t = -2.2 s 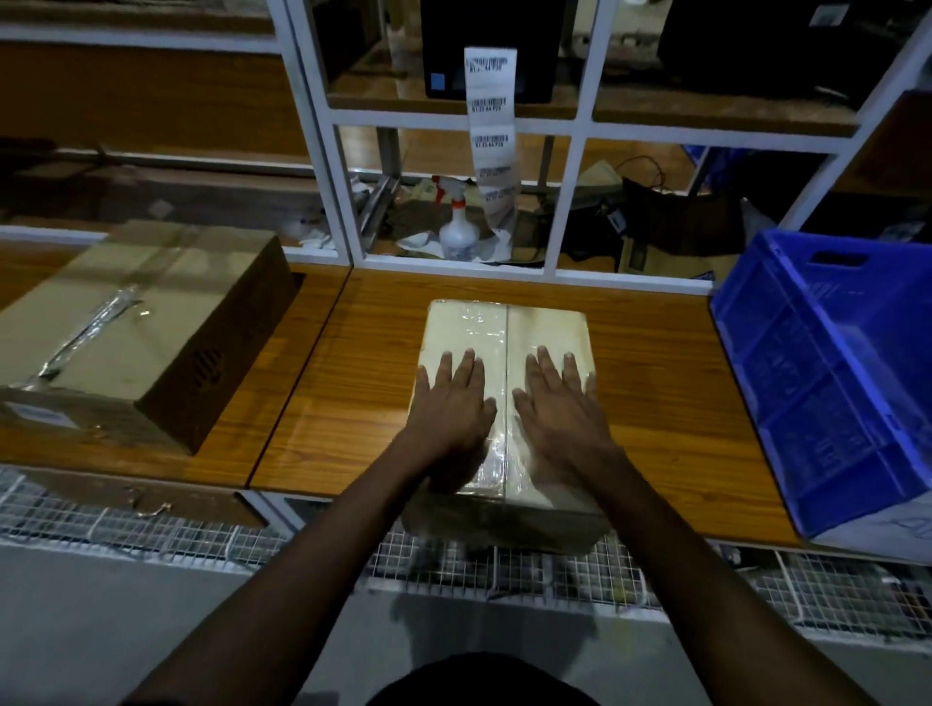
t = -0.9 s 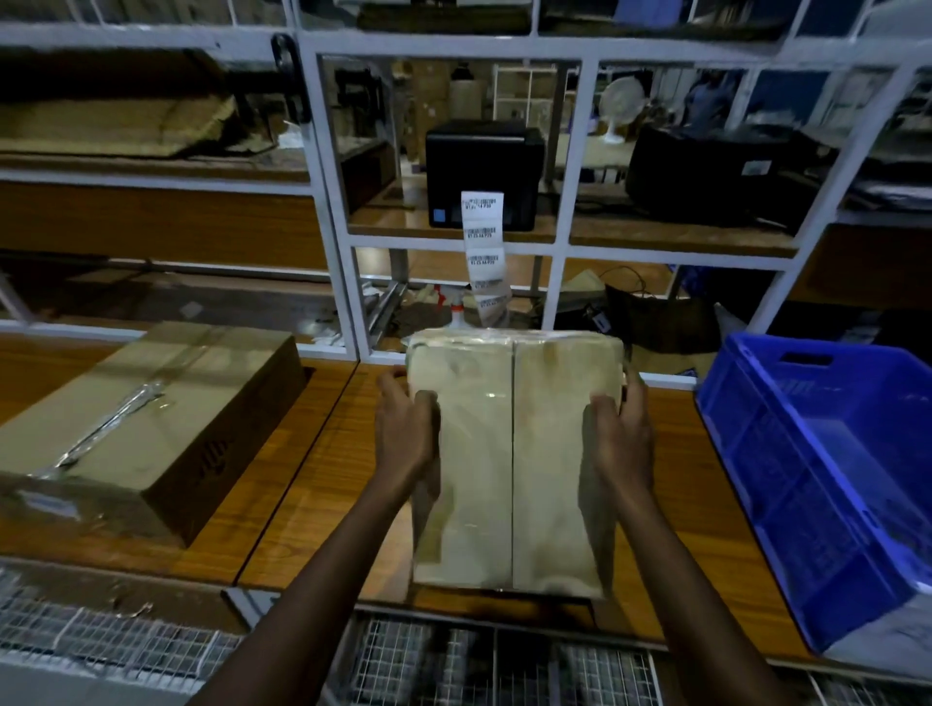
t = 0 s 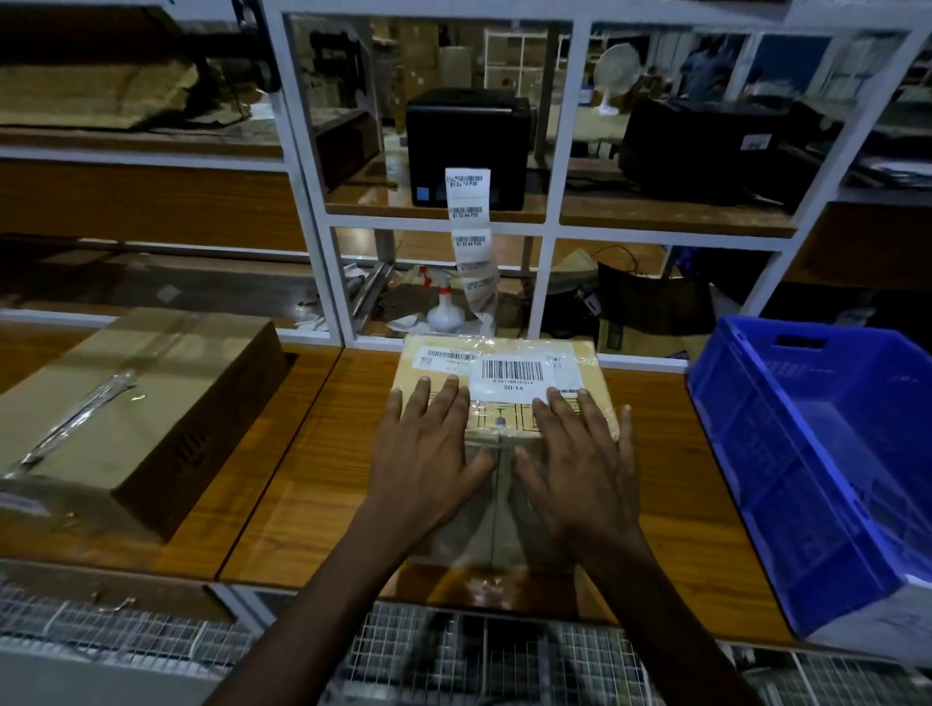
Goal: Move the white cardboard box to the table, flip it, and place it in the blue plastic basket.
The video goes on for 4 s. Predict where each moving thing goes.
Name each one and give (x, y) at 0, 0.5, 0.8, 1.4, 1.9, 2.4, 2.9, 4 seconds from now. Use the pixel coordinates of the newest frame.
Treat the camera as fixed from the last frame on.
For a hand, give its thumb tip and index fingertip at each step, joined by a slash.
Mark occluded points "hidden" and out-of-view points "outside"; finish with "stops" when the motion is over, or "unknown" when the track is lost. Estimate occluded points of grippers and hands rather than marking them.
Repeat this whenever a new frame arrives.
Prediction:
white cardboard box: (499, 444) (499, 446) (505, 448) (528, 442) (520, 458) (524, 464) (525, 488) (510, 485)
left hand: (490, 443)/(460, 385) (495, 411)/(469, 367) (456, 400)/(447, 363) (631, 442)/(627, 367) (572, 487)/(567, 419) (556, 480)/(539, 420) (503, 400)/(460, 351) (494, 396)/(463, 349)
right hand: (516, 446)/(540, 411) (508, 400)/(535, 361) (526, 400)/(553, 361) (648, 445)/(650, 417) (573, 451)/(606, 417) (550, 407)/(580, 378) (533, 426)/(571, 400) (529, 417)/(539, 397)

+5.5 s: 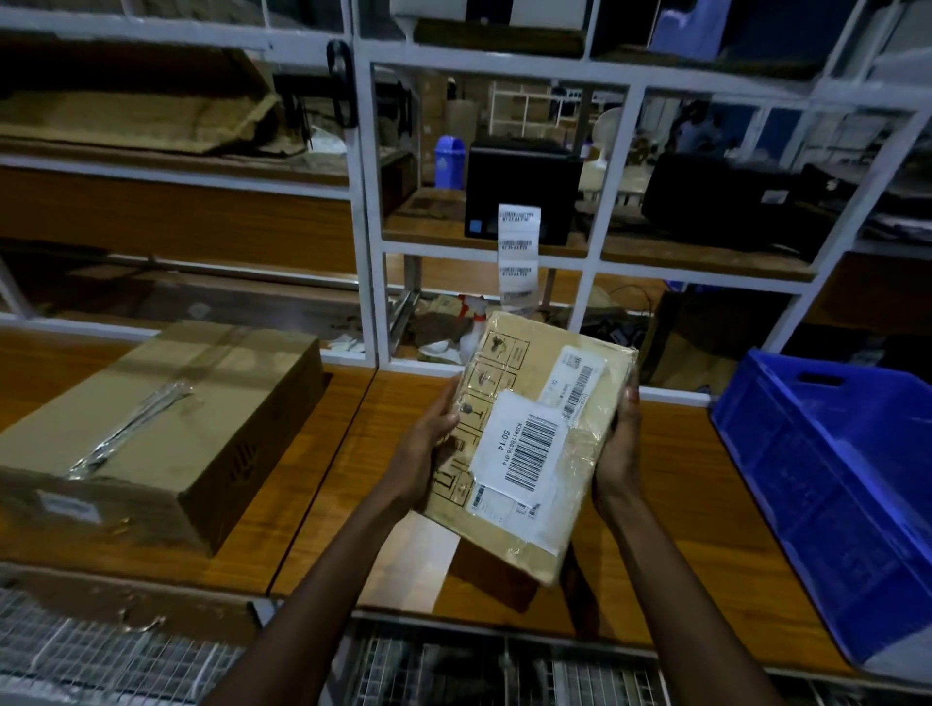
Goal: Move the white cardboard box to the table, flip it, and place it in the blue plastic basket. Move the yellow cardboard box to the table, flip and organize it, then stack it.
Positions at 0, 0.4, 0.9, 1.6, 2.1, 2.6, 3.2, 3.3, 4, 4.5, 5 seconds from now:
white cardboard box: (527, 444) (554, 450) (521, 405) (562, 399) (882, 307) outside (882, 416) (862, 408) stops
left hand: (464, 413)/(461, 376) (495, 378)/(471, 333) (497, 310)/(483, 287) (542, 416)/(541, 340) (919, 348)/outside outside outside/(914, 353) outside/(904, 359) outside unknown
right hand: (614, 383)/(614, 373) (620, 374)/(619, 382) (592, 404)/(642, 396) (634, 426)/(685, 366) outside outside outside outside outside outside outside

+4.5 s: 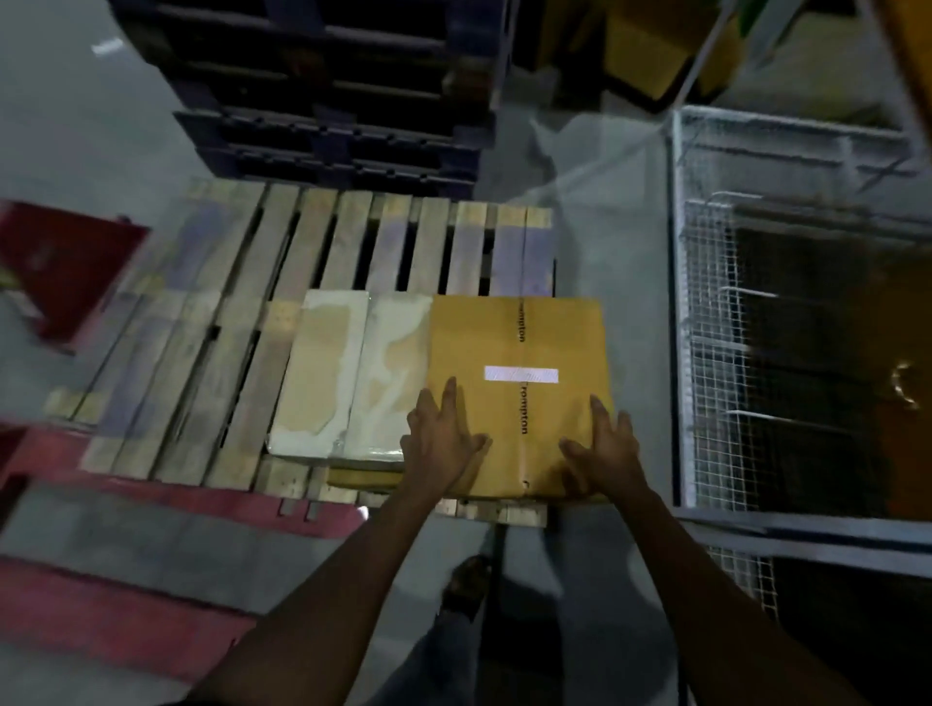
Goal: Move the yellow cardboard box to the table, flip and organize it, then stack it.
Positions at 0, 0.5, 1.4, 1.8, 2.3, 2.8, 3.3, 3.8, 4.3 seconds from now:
yellow Crompton cardboard box: (518, 396) (520, 401) outside outside outside outside outside outside hidden
left hand: (488, 433)/(446, 377) (509, 438)/(460, 375) unknown
right hand: (559, 439)/(596, 399) (559, 425)/(598, 380) unknown

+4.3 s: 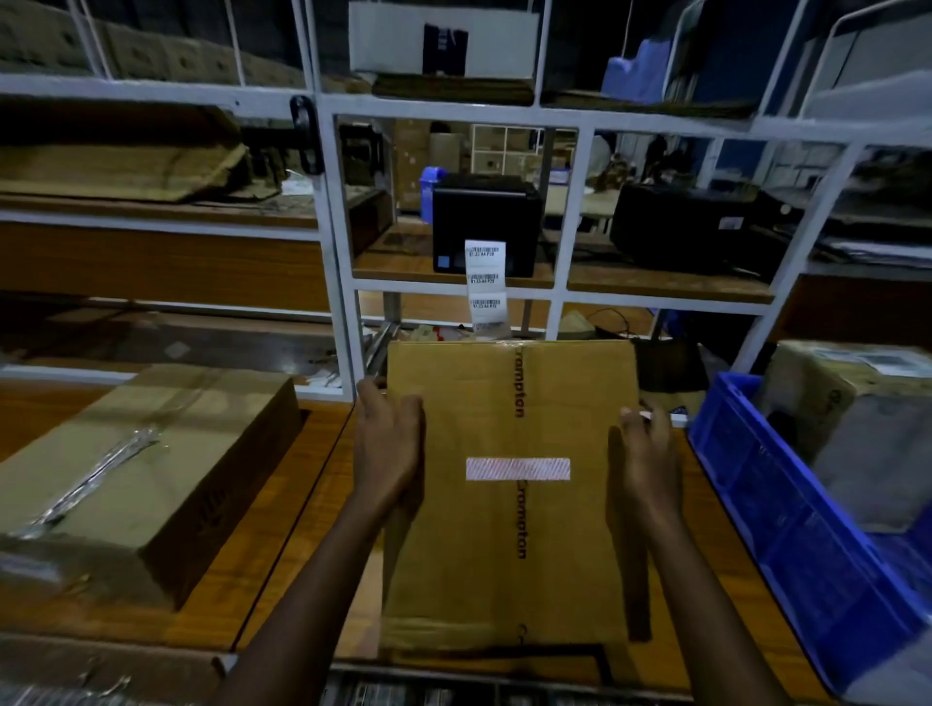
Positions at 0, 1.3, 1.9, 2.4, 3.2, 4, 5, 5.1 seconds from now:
yellow Crompton cardboard box: (513, 492) (494, 477) (494, 474) (506, 472) (499, 544) stops
left hand: (405, 388)/(387, 381) (472, 389)/(448, 399) (447, 381)/(420, 377) (437, 445)/(399, 389) (424, 589)/(410, 543) (482, 518)/(462, 473) (459, 445)/(421, 418) (443, 439)/(406, 421)
right hand: (628, 408)/(638, 400) (526, 384)/(539, 368) (548, 367)/(581, 358) (585, 436)/(630, 406) (602, 573)/(628, 541) (517, 517)/(535, 478) (527, 448)/(565, 421) (534, 449)/(575, 425)

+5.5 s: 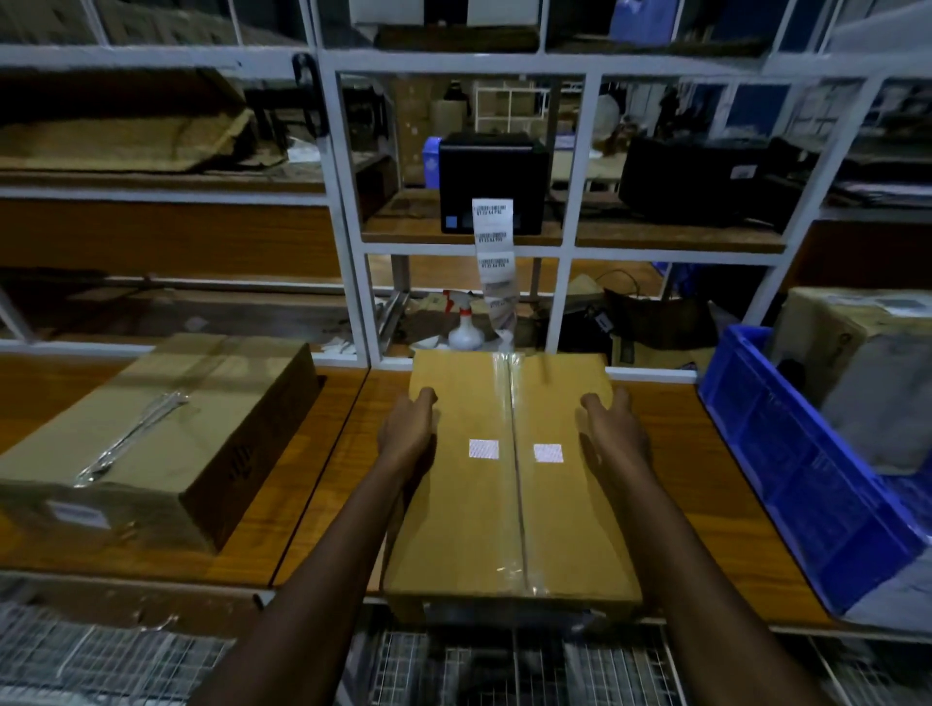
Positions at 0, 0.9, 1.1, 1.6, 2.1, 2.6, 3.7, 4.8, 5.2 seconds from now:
yellow Crompton cardboard box: (513, 483) (501, 417) (503, 413) (509, 412) (513, 412) (597, 389) (572, 444) (552, 452) (551, 449)
left hand: (427, 389)/(426, 394) (494, 375)/(467, 332) (501, 387)/(468, 338) (492, 341)/(472, 313) (472, 332)/(466, 310) (570, 311)/(563, 262) (699, 426)/(681, 384) (515, 389)/(475, 356) (536, 382)/(506, 350)
right hand: (585, 391)/(616, 383) (527, 372)/(552, 334) (525, 381)/(551, 344) (530, 332)/(546, 314) (540, 344)/(560, 317) (669, 351)/(675, 328) (683, 384)/(698, 369) (568, 375)/(579, 343) (560, 376)/(577, 346)

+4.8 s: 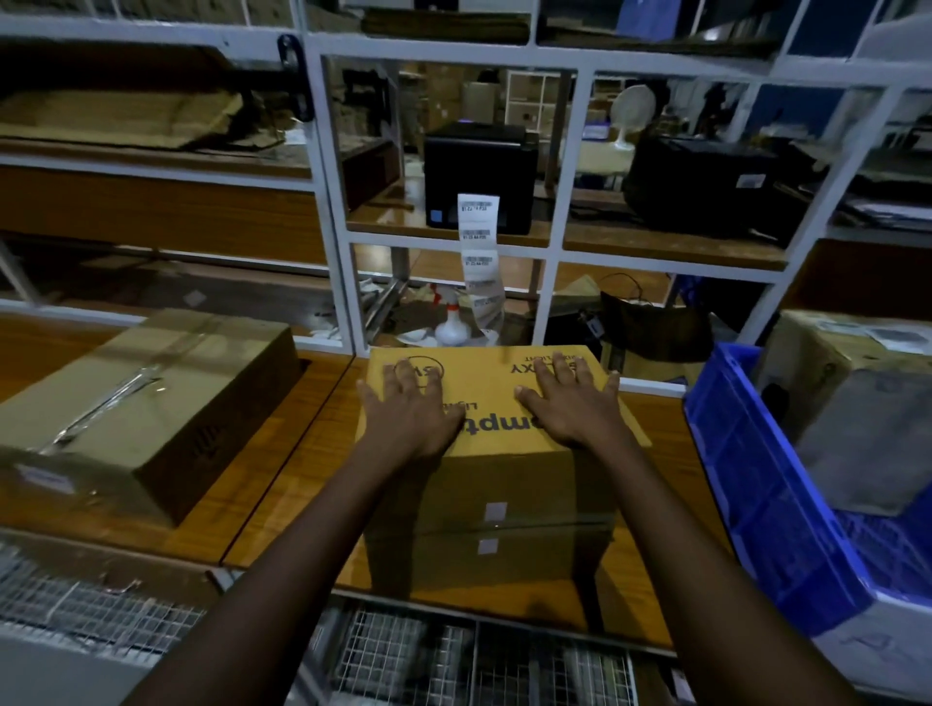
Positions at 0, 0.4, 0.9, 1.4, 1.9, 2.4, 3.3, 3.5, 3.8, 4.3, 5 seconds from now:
yellow Crompton cardboard box: (495, 463) (495, 460) (491, 458) (497, 462) (483, 460) (476, 452) (486, 432) (487, 458) (494, 446) (495, 446) (488, 440)
left hand: (461, 397)/(429, 359) (484, 391)/(463, 355) (471, 385)/(438, 351) (494, 451)/(475, 371) (425, 447)/(407, 382) (422, 469)/(333, 406) (444, 495)/(412, 423) (446, 472)/(408, 414) (450, 363)/(406, 326) (458, 368)/(430, 327) (461, 358)/(437, 329)
right hand: (518, 387)/(538, 354) (511, 387)/(537, 356) (489, 383)/(489, 347) (511, 376)/(532, 347) (545, 461)/(554, 391) (533, 483)/(602, 446) (517, 492)/(550, 423) (524, 470)/(557, 425) (542, 365)/(572, 352) (484, 376)/(514, 335) (477, 356)/(498, 332)

